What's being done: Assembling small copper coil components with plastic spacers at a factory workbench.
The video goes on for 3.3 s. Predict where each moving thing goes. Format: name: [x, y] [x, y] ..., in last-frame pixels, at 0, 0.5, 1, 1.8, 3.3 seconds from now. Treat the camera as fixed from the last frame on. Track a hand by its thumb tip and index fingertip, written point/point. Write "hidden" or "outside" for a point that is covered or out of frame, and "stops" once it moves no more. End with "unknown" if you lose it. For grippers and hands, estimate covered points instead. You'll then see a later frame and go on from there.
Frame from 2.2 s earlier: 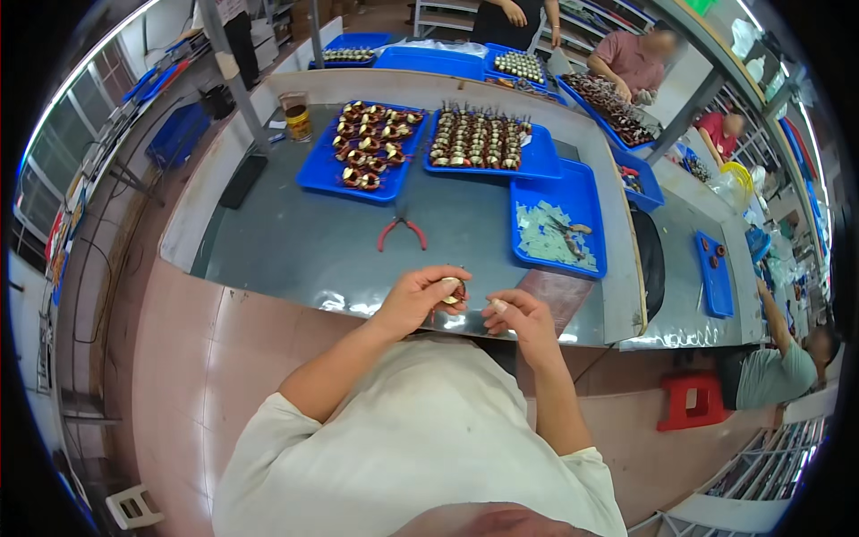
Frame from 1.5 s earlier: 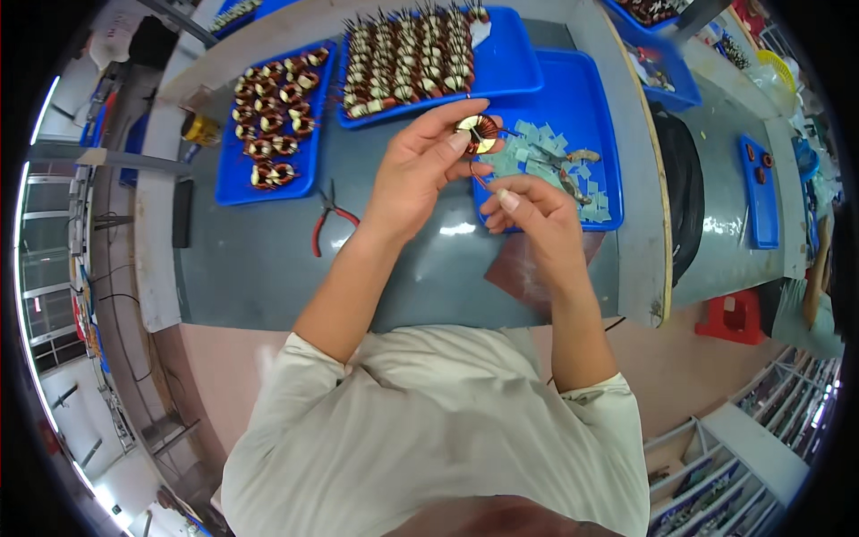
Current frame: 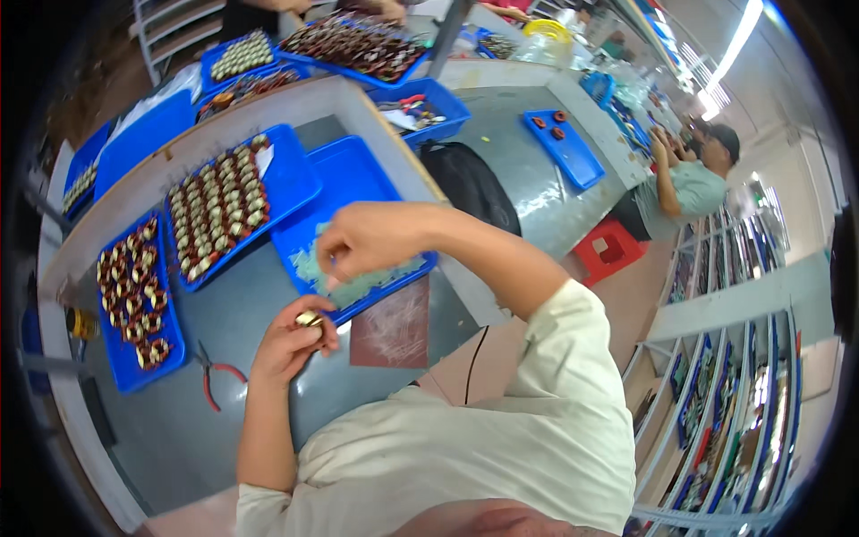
copper-wound toroidal coil: [310, 321] [294, 306] [302, 302] [288, 308] [284, 276]
brown-handled pliers: [374, 253] [374, 253] [374, 253] [341, 232] hidden
left hand: [316, 331]/[327, 309] [300, 306]/[308, 301] [312, 299]/[317, 298] [287, 291]/[298, 285] [279, 257]/[292, 253]
right hand: [337, 288]/[339, 272] [337, 262]/[326, 219] [354, 257]/[349, 236] [346, 242]/[348, 228] [732, 429]/[742, 441]

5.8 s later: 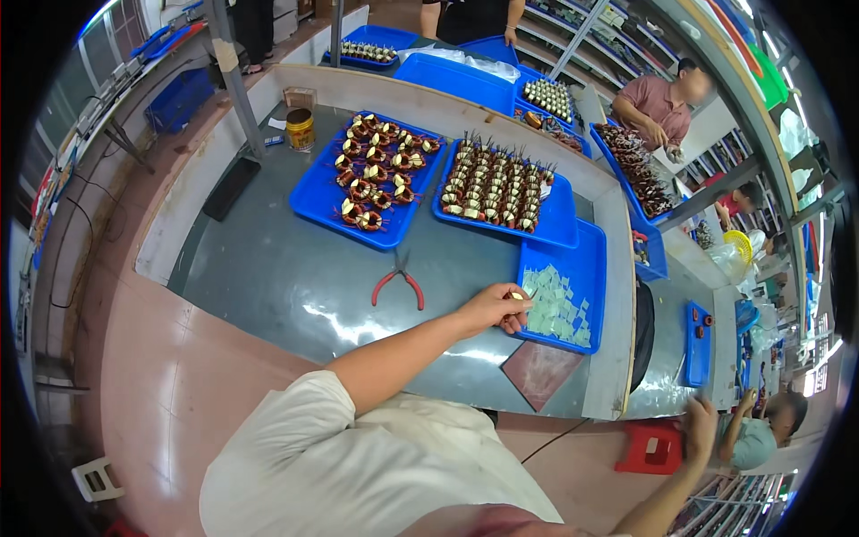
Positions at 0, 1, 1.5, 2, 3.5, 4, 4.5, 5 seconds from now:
copper-wound toroidal coil: [515, 299] [556, 217] [547, 200] [550, 238] hidden [523, 311] [521, 314] [508, 309]
brown-handled pliers: hidden [614, 232] [508, 314] [500, 323] stops
left hand: [529, 301]/[528, 302] [570, 224]/[568, 214] [563, 209]/[559, 201] [560, 244]/[559, 249] [612, 320]/[632, 190] [515, 347]/[531, 288] [530, 334]/[537, 310] [525, 316]/[519, 310]
right hand: [691, 399]/[690, 403] [603, 234]/[608, 230] [511, 318]/[515, 302] [570, 260]/[573, 242] [575, 252]/[583, 254] [549, 310]/[556, 311] [544, 312]/[547, 317] [530, 305]/[543, 326]

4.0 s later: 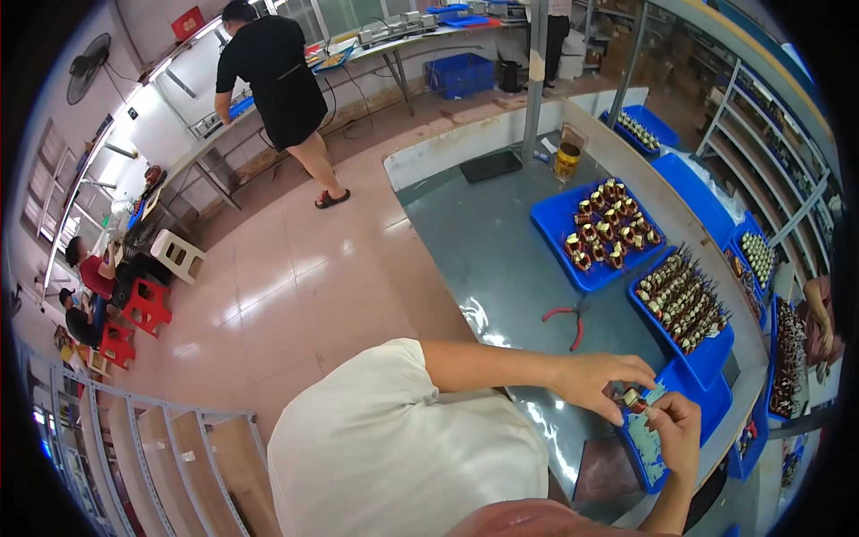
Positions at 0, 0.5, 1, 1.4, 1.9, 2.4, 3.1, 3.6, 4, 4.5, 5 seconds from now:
copper-wound toroidal coil: [632, 399] [630, 398] [623, 391] [617, 388] [611, 392] [621, 378] [642, 366] [641, 366] [640, 370] [643, 367] [636, 364]
left hand: [607, 422]/[650, 384] [626, 417]/[644, 402] [632, 401]/[629, 397] [631, 374]/[625, 381] [610, 391]/[609, 396] [618, 394]/[629, 383] [635, 383]/[643, 364] [643, 382]/[649, 366] [644, 386]/[647, 373] [649, 382]/[652, 369] [641, 378]/[643, 364]
right hand: [649, 412]/[653, 418] [646, 409]/[644, 417] [639, 400]/[635, 424] [633, 390]/[630, 407] [618, 394]/[607, 415] [634, 392]/[637, 422] [678, 388]/[662, 390] [672, 383]/[651, 383] [661, 385]/[649, 381] stops

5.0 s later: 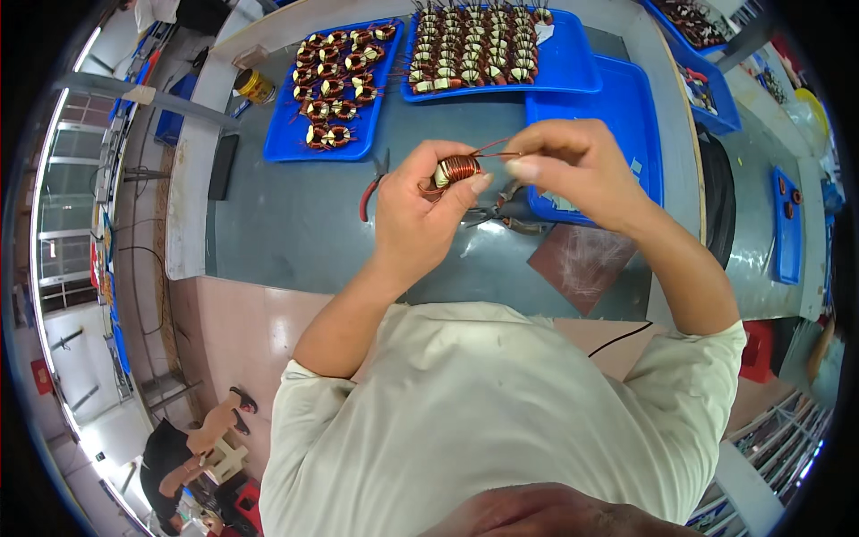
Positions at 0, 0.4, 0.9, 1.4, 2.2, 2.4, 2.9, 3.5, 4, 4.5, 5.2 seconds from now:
copper-wound toroidal coil: [456, 170] [473, 183] [477, 190] [452, 167] [497, 168] [481, 181] [478, 178] [485, 158] [509, 136] [500, 133] [468, 141]
left hand: [481, 177]/[469, 158] [494, 194]/[486, 166] [479, 199]/[481, 179] [477, 185]/[472, 161] [517, 189]/[515, 173] [505, 196]/[504, 179] [500, 190]/[497, 181] [505, 187]/[505, 166] [527, 173]/[494, 86] [502, 154]/[511, 127] [492, 163]/[486, 115]
right hand: [510, 159]/[505, 166] [510, 165]/[514, 174] [505, 182]/[543, 193] [502, 180]/[489, 151] [518, 143]/[519, 154] [504, 166]/[510, 166] [496, 160]/[500, 168] [517, 135]/[517, 148] [542, 104]/[538, 123] [539, 128]/[534, 113] [524, 142]/[517, 113]

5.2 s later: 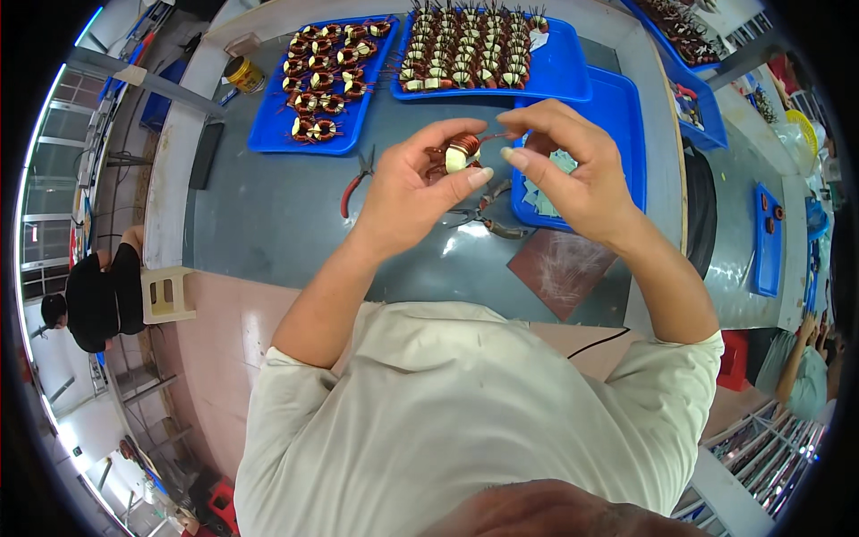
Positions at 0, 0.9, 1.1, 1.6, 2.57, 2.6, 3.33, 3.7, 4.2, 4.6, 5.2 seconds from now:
copper-wound toroidal coil: [460, 153] [468, 182] [473, 188] [458, 200] [466, 58] [472, 56] [512, 97] [509, 103] [512, 100] [506, 99] [499, 118]
left hand: [483, 176]/[480, 128] [488, 190]/[485, 184] [495, 197]/[486, 195] [476, 222]/[473, 203] [479, 68]/[479, 21] [486, 64]/[482, 16] [496, 75]/[525, 81] [483, 72]/[536, 95] [520, 112]/[521, 82] [516, 117]/[519, 90] [515, 153]/[520, 102]
right hand: [517, 157]/[512, 128] [496, 185]/[498, 182] [503, 191]/[503, 189] [492, 200]/[493, 203] [536, 86]/[528, 69] [546, 77]/[536, 57] [544, 104]/[535, 63] [546, 103]/[546, 87] [552, 86]/[548, 93] [548, 85]/[541, 93] [531, 118]/[543, 109]

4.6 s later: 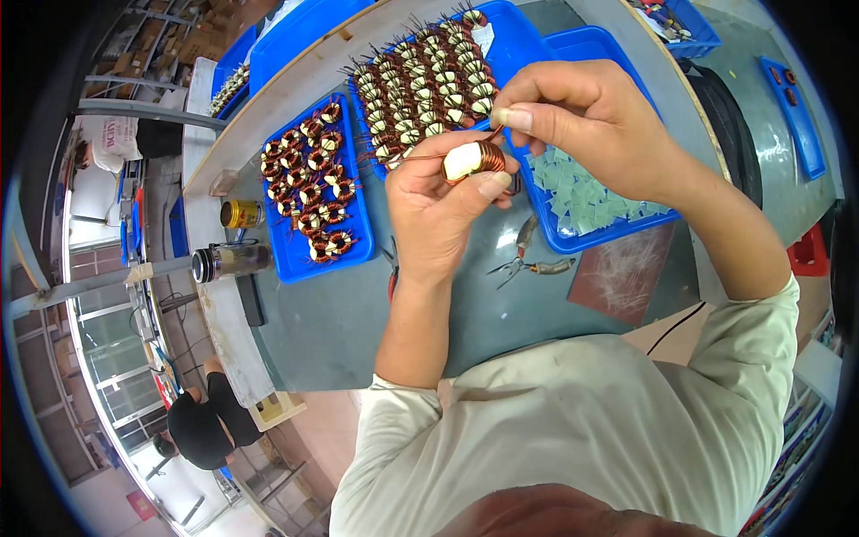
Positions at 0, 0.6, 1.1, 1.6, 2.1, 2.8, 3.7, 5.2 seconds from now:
copper-wound toroidal coil: [474, 161] [478, 189] [489, 213] [461, 173] [475, 171] [504, 176] [510, 187] [469, 191]
left hand: [495, 178]/[484, 136] [515, 215]/[491, 157] [529, 234]/[508, 180] [494, 174]/[469, 133] [482, 176]/[478, 130] [517, 196]/[518, 161] [511, 194]/[503, 157] [496, 208]/[467, 158]
right hand: [510, 120]/[508, 129] [512, 170]/[519, 149] [529, 195]/[559, 182] [527, 158]/[518, 110] [522, 151]/[497, 115] [538, 137]/[529, 124] [529, 152]/[527, 137] [525, 182]/[501, 153]

